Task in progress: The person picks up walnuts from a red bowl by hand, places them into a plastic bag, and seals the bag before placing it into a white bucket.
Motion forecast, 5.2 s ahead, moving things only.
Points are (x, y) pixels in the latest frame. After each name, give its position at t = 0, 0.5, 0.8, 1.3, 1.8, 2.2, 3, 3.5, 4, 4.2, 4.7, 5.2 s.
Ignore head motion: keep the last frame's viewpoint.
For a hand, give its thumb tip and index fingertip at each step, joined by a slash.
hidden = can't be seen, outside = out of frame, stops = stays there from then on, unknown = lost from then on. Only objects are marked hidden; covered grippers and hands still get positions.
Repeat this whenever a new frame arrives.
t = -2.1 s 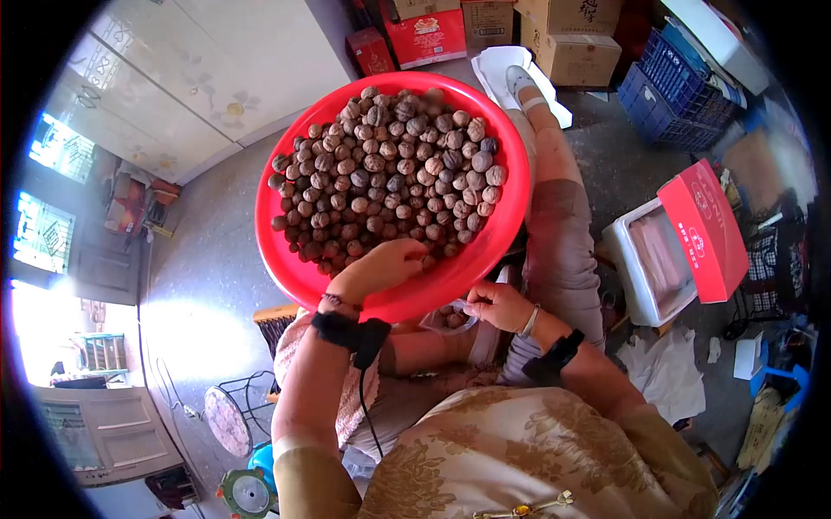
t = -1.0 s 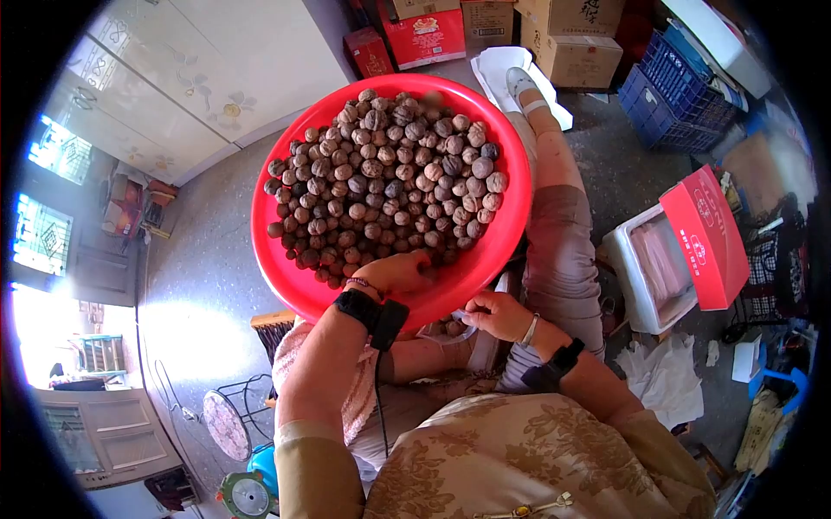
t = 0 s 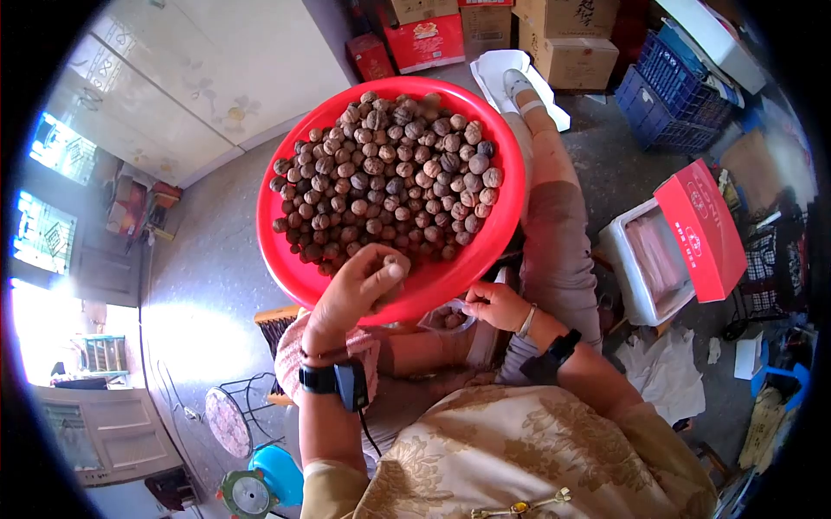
clear plastic bag of walnuts: (449, 318) (450, 318) (452, 317) (451, 318) (448, 319) (453, 314) (354, 381) (270, 447) (347, 464) (364, 465) (363, 457) hidden
handful of brown walnuts: (391, 266) (428, 332) hidden hidden hidden hidden hidden hidden hidden hidden hidden hidden
left hand: (401, 263)/(401, 261) (436, 340)/(440, 337) (439, 324)/(439, 319) (428, 317)/(432, 319) (433, 319)/(431, 296) (446, 322)/(446, 310) (312, 401)/(309, 399) (244, 457)/(248, 458) (328, 477)/(331, 478) (349, 485)/(352, 484) (337, 472)/(332, 469) (284, 358)/(276, 346)
right hand: (465, 307)/(472, 304) (465, 306)/(471, 305) (464, 307)/(471, 306) (464, 308)/(470, 307) (463, 307)/(468, 305) (463, 309)/(471, 307) (465, 293)/(473, 301) (465, 297)/(473, 303) (464, 301)/(473, 305) (465, 302)/(475, 307) (465, 305)/(473, 307) (486, 293)/(495, 288)

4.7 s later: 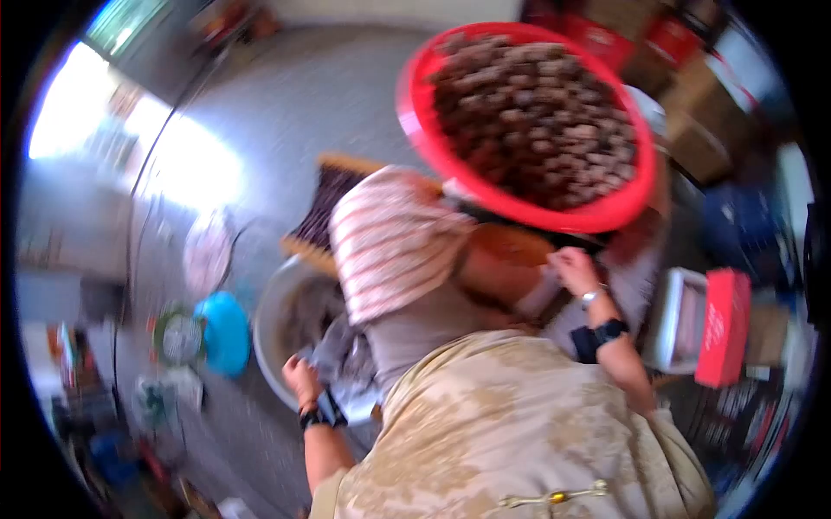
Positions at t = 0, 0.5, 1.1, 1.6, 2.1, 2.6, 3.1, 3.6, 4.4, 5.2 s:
clear plastic zip bag: hidden hidden hidden hidden (694, 320) (679, 293) (566, 264) (551, 259) (549, 271) (543, 268)
left hand: (304, 355)/(299, 350) (381, 190)/(377, 173) (460, 204)/(452, 190) (461, 203)/(456, 190) (460, 206)/(452, 190) (492, 208)/(487, 195) (550, 284)/(544, 278) (540, 283)/(539, 279) (547, 281)/(541, 283) (537, 263)/(539, 253)
right hand: (549, 254)/(552, 261) (586, 251)/(589, 254) (698, 327)/(700, 326) (695, 322)/(696, 326) (698, 319)/(699, 323) (684, 292)/(680, 294) (554, 274)/(553, 277) (544, 274)/(545, 274) (551, 270)/(546, 275) (551, 271)/(558, 276)

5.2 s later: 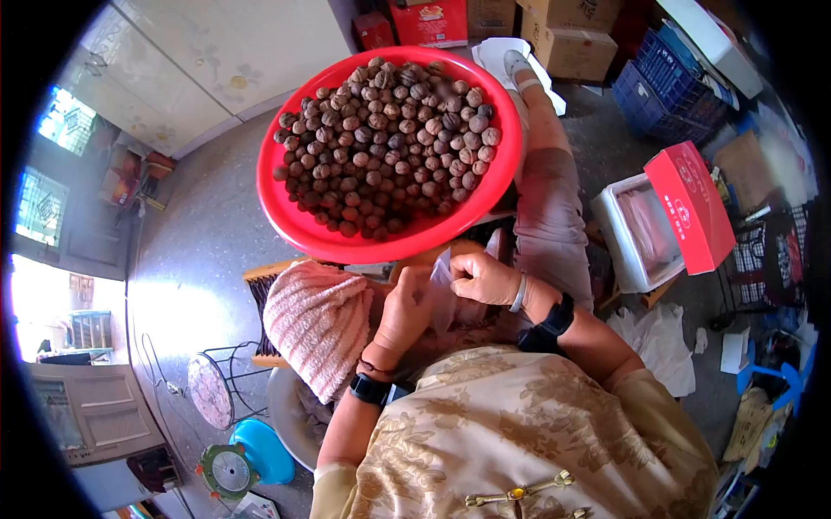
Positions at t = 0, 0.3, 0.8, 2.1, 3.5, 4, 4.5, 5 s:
clear plastic zip bag: (441, 285) (444, 280) (456, 267) (453, 266) (458, 268) (457, 268) (451, 271) (450, 268)
left hand: (432, 284)/(429, 274) (413, 278)/(420, 263) (425, 275)/(430, 262) (382, 221)/(376, 219) (451, 268)/(444, 255) (446, 269)/(445, 272) (429, 277)/(424, 267) (426, 261)/(426, 249)
right hand: (451, 283)/(461, 283) (465, 263)/(466, 262) (477, 242)/(479, 253) (464, 249)/(468, 255) (465, 248)/(467, 255) (463, 249)/(467, 259) (463, 250)/(465, 258) (464, 261)/(468, 261)

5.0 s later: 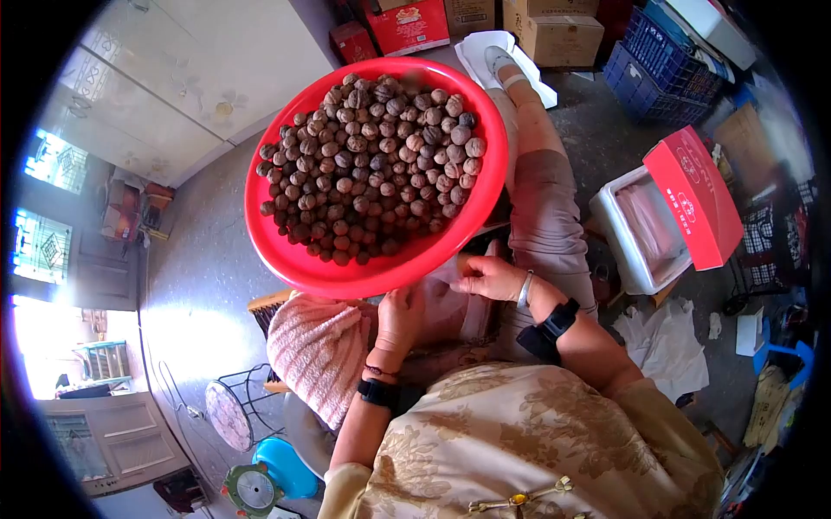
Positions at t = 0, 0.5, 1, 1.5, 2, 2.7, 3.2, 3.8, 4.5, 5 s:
handful of brown walnuts: hidden hidden hidden hidden hidden hidden (329, 205) (415, 283) hidden hidden
left hand: (417, 287)/(417, 274) (420, 288)/(419, 272) (412, 284)/(411, 286) (413, 297)/(410, 295) (343, 229)/(339, 220) (355, 237)/(343, 214) (328, 212)/(330, 195) (420, 283)/(422, 279) (427, 293)/(426, 288) (427, 294)/(427, 282)
right hand: (456, 284)/(461, 282) (462, 267)/(468, 265) (462, 273)/(464, 267) stops

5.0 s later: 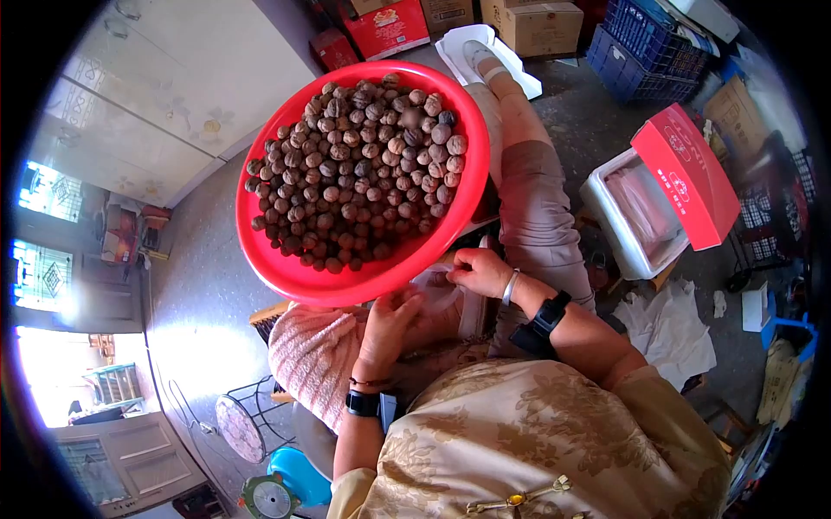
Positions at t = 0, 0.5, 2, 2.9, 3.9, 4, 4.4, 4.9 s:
handful of brown walnuts: hidden hidden hidden hidden (330, 193) (331, 194) (326, 189) (400, 298)
left hand: (417, 297)/(417, 285) (423, 302)/(418, 285) (351, 233)/(343, 220) (353, 218)/(339, 199) (334, 187)/(316, 182) (337, 190)/(321, 186) (319, 191)/(331, 197) (396, 307)/(399, 294)

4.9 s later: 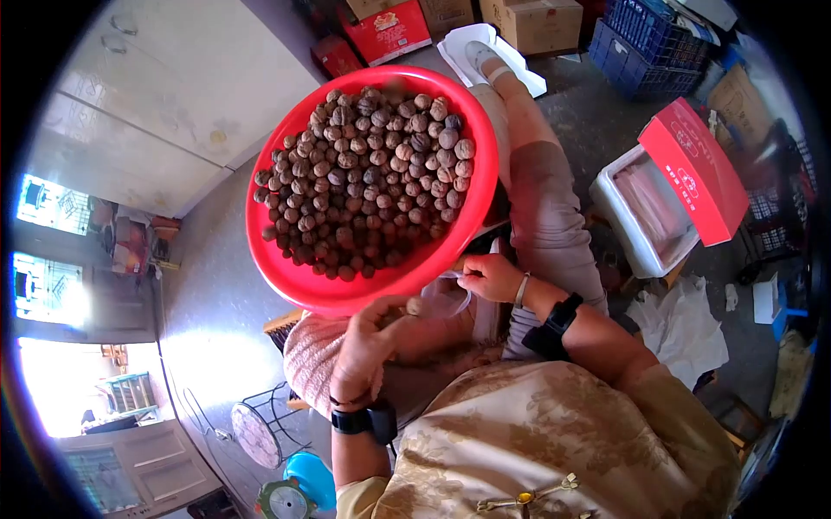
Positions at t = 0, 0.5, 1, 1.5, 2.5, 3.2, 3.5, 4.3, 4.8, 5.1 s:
left hand: (410, 316)/(413, 302) (428, 305)/(425, 293) (413, 303)/(420, 299) (428, 297)/(431, 294) (428, 304)/(430, 292) (415, 292)/(415, 295) (417, 294)/(414, 291) (377, 258)/(377, 246) (394, 263)/(395, 254) (401, 255)/(398, 239)

